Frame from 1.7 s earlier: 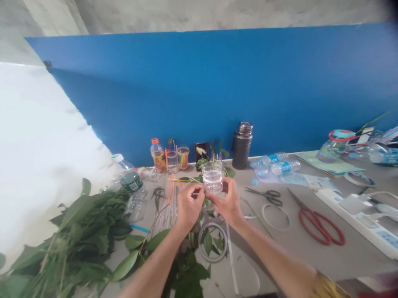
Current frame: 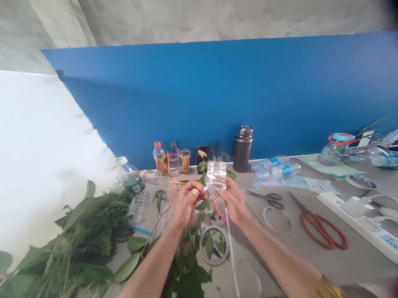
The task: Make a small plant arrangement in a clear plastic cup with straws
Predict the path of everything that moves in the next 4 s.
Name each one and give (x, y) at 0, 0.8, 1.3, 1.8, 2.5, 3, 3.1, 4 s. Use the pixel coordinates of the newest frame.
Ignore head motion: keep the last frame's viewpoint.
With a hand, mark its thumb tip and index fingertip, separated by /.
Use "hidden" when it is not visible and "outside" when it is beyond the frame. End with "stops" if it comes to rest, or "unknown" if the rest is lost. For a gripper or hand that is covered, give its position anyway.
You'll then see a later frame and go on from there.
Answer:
clear ribbed plastic cup: (216, 176) (227, 173) (217, 177) (210, 178) (203, 175) (202, 174) (201, 173) (213, 177)
white tape backing strip: (206, 189) (206, 184) hidden hidden (224, 187) (243, 174) (249, 170) hidden
left hand: (199, 189)/(201, 191) (196, 185)/(193, 188) (217, 199)/(214, 186) (212, 196)/(208, 181) (205, 188)/(198, 179) (200, 188)/(200, 181) (199, 188)/(198, 181) (210, 196)/(206, 182)
right hand: (220, 188)/(217, 180) (238, 177)/(217, 178) (224, 189)/(219, 177) (214, 195)/(217, 177) (235, 180)/(233, 184) (254, 169)/(253, 172) (257, 169)/(255, 171) (217, 184)/(208, 174)

